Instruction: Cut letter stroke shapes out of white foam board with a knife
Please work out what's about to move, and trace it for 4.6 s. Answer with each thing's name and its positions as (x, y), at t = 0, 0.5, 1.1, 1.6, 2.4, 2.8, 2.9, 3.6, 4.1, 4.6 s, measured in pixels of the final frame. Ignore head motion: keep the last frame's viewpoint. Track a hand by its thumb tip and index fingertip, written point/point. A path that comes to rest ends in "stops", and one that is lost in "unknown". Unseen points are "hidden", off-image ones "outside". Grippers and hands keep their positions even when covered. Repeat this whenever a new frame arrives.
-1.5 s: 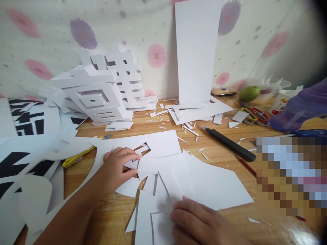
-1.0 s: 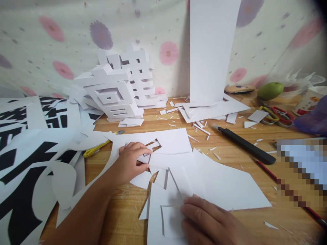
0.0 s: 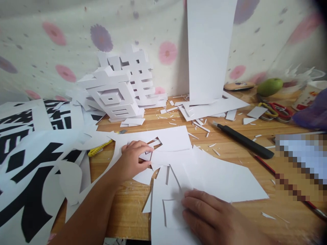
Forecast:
white foam board sheet with a cut-out window: (172, 170) (172, 170) (172, 170) (172, 168) (176, 172) (197, 183) (203, 182) (214, 153) (217, 167) (216, 163)
white foam stroke template with angular branches: (181, 185) (181, 185) (181, 185) (181, 185) (191, 205) (219, 242) (223, 242) (227, 191) (236, 208) (225, 212)
curved Y-shaped white foam stroke: (115, 157) (115, 157) (115, 157) (115, 157) (115, 157) (115, 157) (115, 157) (115, 157) (124, 170) (120, 170)
left hand: (148, 161)/(153, 153) (147, 161)/(153, 153) (146, 162)/(152, 155) (144, 162)/(149, 155) (151, 149)/(148, 149) (165, 158)/(168, 159) (169, 162)/(171, 152) (141, 187)/(145, 178) (126, 209)/(140, 192) outside/(168, 229)
right hand: (196, 225)/(183, 218) (193, 222)/(182, 215) (198, 228)/(182, 218) (186, 224)/(185, 221) (208, 178)/(212, 147) (215, 199)/(221, 158) (218, 198)/(227, 158) (239, 180)/(248, 151) (245, 197)/(242, 166) (252, 203)/(248, 171)

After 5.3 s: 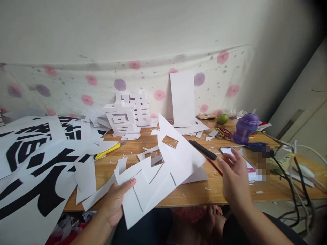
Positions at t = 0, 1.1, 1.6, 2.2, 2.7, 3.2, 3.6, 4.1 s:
white foam board sheet with a cut-out window: (163, 170) (176, 175) (179, 173) stops
white foam stroke template with angular branches: (152, 185) (168, 183) (176, 183) (181, 184) (180, 184) (181, 185) (180, 184) (172, 184)
left hand: (139, 179)/(135, 169) (144, 166)/(138, 170) (171, 184)/(170, 177) (168, 184)/(174, 179) (172, 187)/(176, 175) (172, 186)/(177, 172) (173, 185)/(176, 173) (172, 160)/(176, 156)
right hand: (215, 157)/(221, 150) (192, 191)/(182, 180) (191, 188)/(182, 178) (187, 183)/(183, 176) (188, 184)/(183, 177) (188, 185)/(183, 177) (189, 185)/(183, 177) (192, 188)/(182, 180)

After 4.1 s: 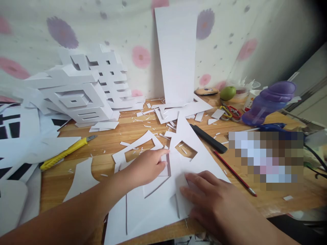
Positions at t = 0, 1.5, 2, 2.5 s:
left hand: (164, 162)/(170, 153) (179, 154)/(181, 159) (173, 152)/(181, 158) (173, 151)/(182, 154)

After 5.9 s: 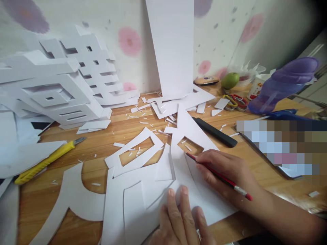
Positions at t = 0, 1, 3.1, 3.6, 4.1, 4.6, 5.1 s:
red pencil: (219, 176) outside (199, 130) (208, 133) (200, 139) (172, 137) (166, 140)
right hand: (200, 169)/(195, 168) (237, 237)/(235, 244) (186, 129)/(194, 137) (191, 133)/(196, 142) (184, 139)/(188, 148) (157, 140)/(170, 152) (153, 143)/(169, 153)

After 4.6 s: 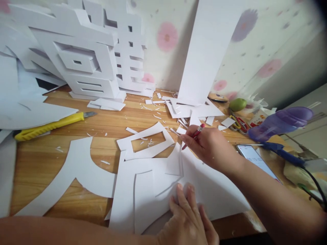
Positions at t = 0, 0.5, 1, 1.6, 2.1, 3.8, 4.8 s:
red pencil: (193, 137) (187, 139) (186, 145) (192, 190) (202, 186) (156, 154) (156, 143)
left hand: (195, 215)/(196, 202) (204, 218)/(200, 210) (209, 232)/(203, 210) (211, 228)/(201, 211) (208, 230)/(201, 210) (201, 222)/(201, 203) (200, 219)/(199, 197)
right hand: (182, 135)/(189, 149) (176, 137)/(189, 151) (176, 145)/(184, 153) (180, 179)/(188, 188) (185, 180)/(198, 196) (146, 153)/(153, 163) (145, 143)/(153, 154)

